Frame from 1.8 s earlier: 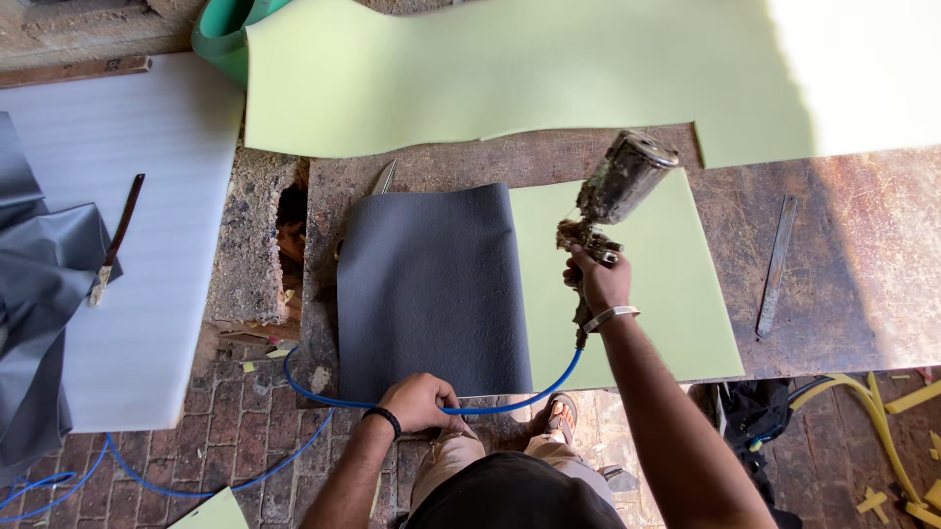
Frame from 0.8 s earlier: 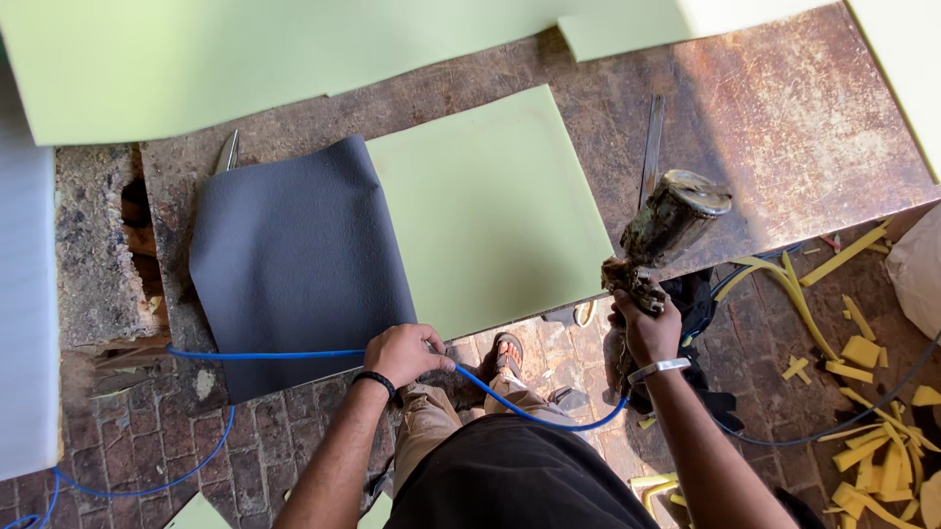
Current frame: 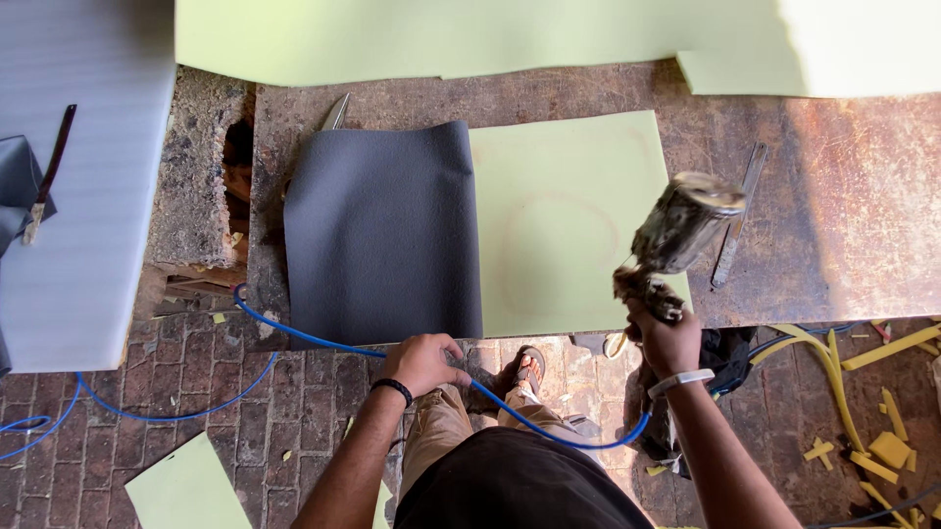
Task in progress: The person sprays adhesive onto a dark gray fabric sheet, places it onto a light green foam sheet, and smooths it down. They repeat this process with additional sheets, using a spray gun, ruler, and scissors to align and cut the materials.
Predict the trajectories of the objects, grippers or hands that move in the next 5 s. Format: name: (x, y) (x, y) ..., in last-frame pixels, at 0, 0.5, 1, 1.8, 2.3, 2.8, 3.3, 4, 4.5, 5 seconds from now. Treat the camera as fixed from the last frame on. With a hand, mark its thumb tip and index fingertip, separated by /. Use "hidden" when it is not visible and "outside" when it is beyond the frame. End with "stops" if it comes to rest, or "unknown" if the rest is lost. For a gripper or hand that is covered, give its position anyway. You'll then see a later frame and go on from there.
metal spray gun: (670, 244) (556, 177) (253, 193) (218, 173) stops
blue air hose: (441, 370) (346, 389) (185, 419) (203, 333) stops
dark gray fabric sheet: (382, 235) (382, 235) (382, 235) (430, 235) (423, 250) (487, 230) (524, 227) (521, 232) (508, 222) (508, 222)
left hand: (468, 383)/(455, 357) (382, 350)/(380, 330) (277, 283)/(278, 272) (289, 272)/(287, 257) (369, 195)/(382, 193) (540, 219)/(538, 222) (571, 210)/(568, 213) (595, 203)/(591, 206) (549, 182)/(540, 153) (526, 161)/(513, 125)
right hand: (632, 300)/(638, 293) (514, 232)/(524, 214) (299, 283)/(309, 261) (304, 284)/(325, 278) (432, 273)/(428, 248) (688, 281)/(694, 271) (431, 273)/(435, 234) (618, 250)/(671, 243) (593, 153)/(624, 121) (603, 175)/(645, 156)

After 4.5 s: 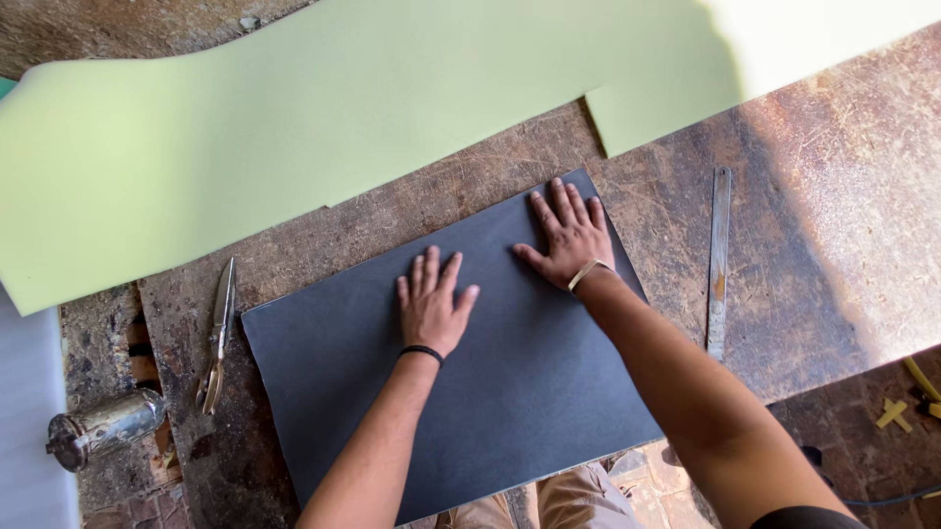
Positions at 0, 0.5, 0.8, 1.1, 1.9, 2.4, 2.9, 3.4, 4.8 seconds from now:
dark gray fabric sheet: (456, 345) (456, 345) (456, 345) (456, 345) (456, 345) (456, 345) (456, 345) (416, 350) outside
small light green foam sheet: hidden hidden hidden hidden hidden hidden hidden (369, 526) outside
left hand: (478, 288)/(456, 252) (444, 268)/(412, 231) (456, 290)/(424, 249) (549, 473)/(544, 409) (393, 303)/(368, 263) (394, 307)/(367, 264) (346, 500)/(328, 456) (257, 472)/(284, 438) outside
right hand: (513, 244)/(535, 188) (535, 261)/(576, 216) (605, 376)/(668, 345) (614, 380)/(677, 354) (492, 205)/(542, 159) (572, 354)/(636, 329) (496, 450)/(547, 422) (474, 463)/(486, 456) outside

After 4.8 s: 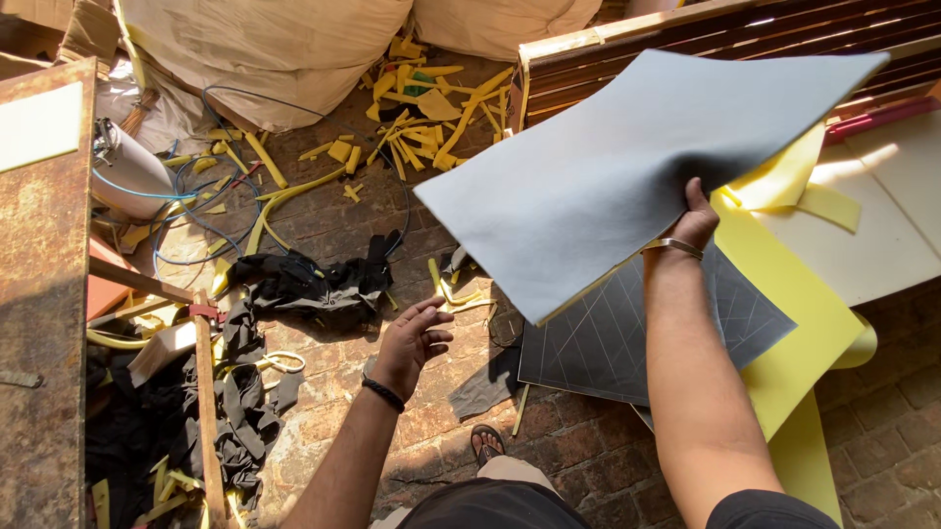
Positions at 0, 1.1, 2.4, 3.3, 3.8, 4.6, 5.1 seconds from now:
steel ruler: (18, 379) (18, 379) outside hidden hidden (13, 354) outside
left hand: (427, 313)/(438, 305) outside outside outside outside outside outside
right hand: (694, 178)/(680, 163) (244, 501)/(250, 499) (91, 381)/(95, 377) outside (90, 295)/(93, 282) (137, 349)/(140, 338) (91, 495)/(97, 479)

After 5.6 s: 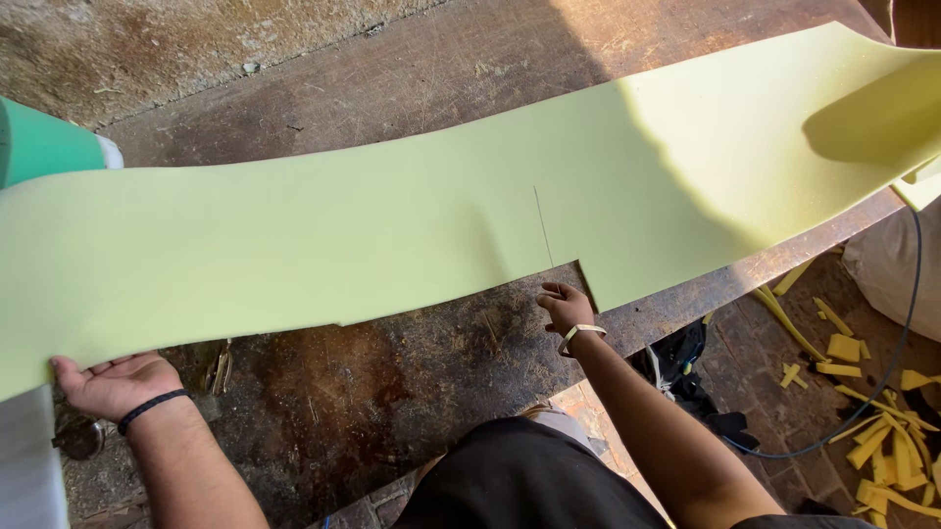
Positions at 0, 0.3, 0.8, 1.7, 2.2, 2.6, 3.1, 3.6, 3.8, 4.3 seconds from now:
steel ruler: (544, 235) (563, 253) (609, 247) (589, 219) (578, 203) (393, 325) (236, 362) (174, 436) (184, 426) outside
long light green foam sheet: (485, 206) (489, 205) (441, 225) (549, 246) (525, 256) (587, 210) stops
left hand: (50, 365)/(64, 329) (182, 304)/(200, 300) (196, 335)/(205, 334) (384, 389)/(385, 391) (378, 417)/(388, 424) (359, 492)/(368, 494) outside outside outside outside
right hand: (540, 298)/(544, 286) (542, 308)/(549, 298) (558, 266)/(559, 273) (747, 217)/(746, 224) (578, 269)/(581, 271) (437, 351)/(435, 339) (279, 425)/(281, 422) (220, 490)/(221, 484) (226, 481)/(229, 474) outside

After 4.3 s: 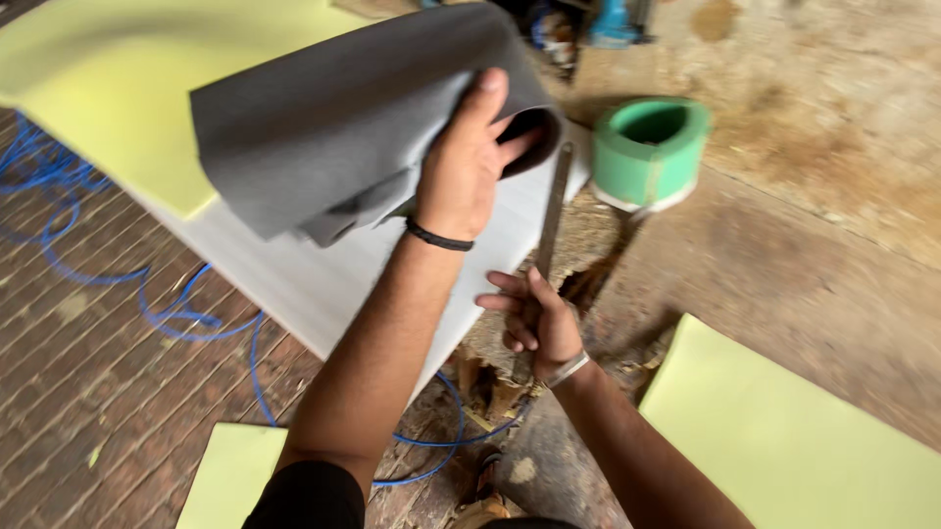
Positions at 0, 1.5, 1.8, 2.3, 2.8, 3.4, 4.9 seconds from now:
steel ruler: (548, 242) (893, 528) (925, 526) (875, 465) outside outside (936, 406)
gray fabric sheet: (353, 118) (846, 423) (838, 418) (793, 384) (803, 390) (818, 385) (819, 364)
left hand: (487, 87)/(503, 60) (701, 440)/(675, 435) (635, 358)/(619, 356) (642, 320)/(630, 328) (596, 327)/(579, 331) (611, 322)/(594, 323) (649, 253)/(640, 243)
right hand: (533, 268)/(491, 281) (856, 505)/(840, 500) (878, 494)/(868, 488) (834, 497)/(856, 505) outside outside (886, 432)/(888, 431)

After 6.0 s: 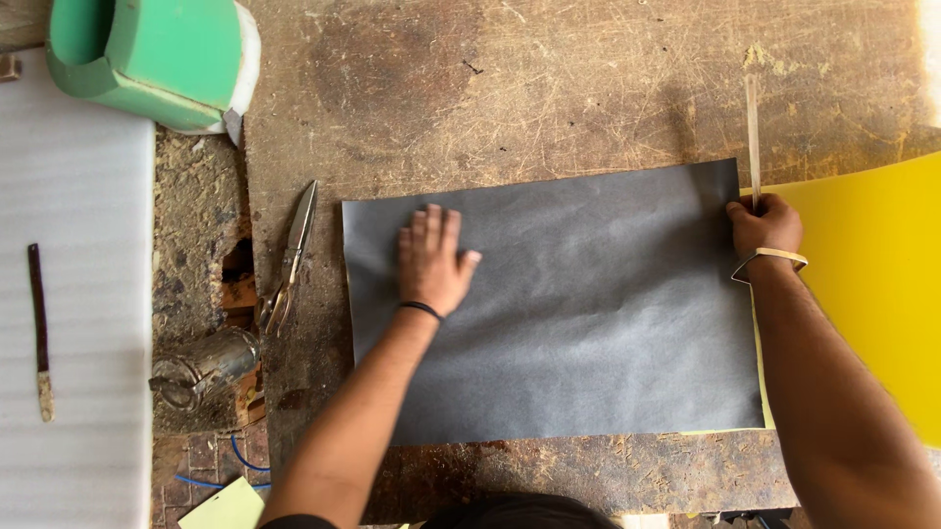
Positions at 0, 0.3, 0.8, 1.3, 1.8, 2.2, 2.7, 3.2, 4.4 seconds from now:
steel ruler: (754, 143) (783, 189) (783, 244) (811, 333) (765, 326) (650, 262) (378, 350) (425, 364) (574, 324)
gray fabric sheet: (556, 306) (554, 302) (544, 278) (518, 281) (535, 283) (552, 350) (563, 360) (524, 349) (533, 324)
left hand: (473, 251)/(446, 210) (587, 259)/(577, 208) (501, 302)/(487, 257) (651, 385)/(661, 333) (424, 376)/(386, 346) (381, 434)/(346, 424) (375, 441)/(371, 445) (347, 432)/(328, 423) (429, 368)/(420, 330)
right hand: (730, 205)/(743, 207) (750, 253)/(756, 257) (749, 296)/(758, 300) (767, 396)/(768, 397) (746, 389)/(768, 386) (665, 318)/(664, 298) (446, 380)/(421, 368) (476, 403)/(467, 390) (592, 395)/(596, 377)

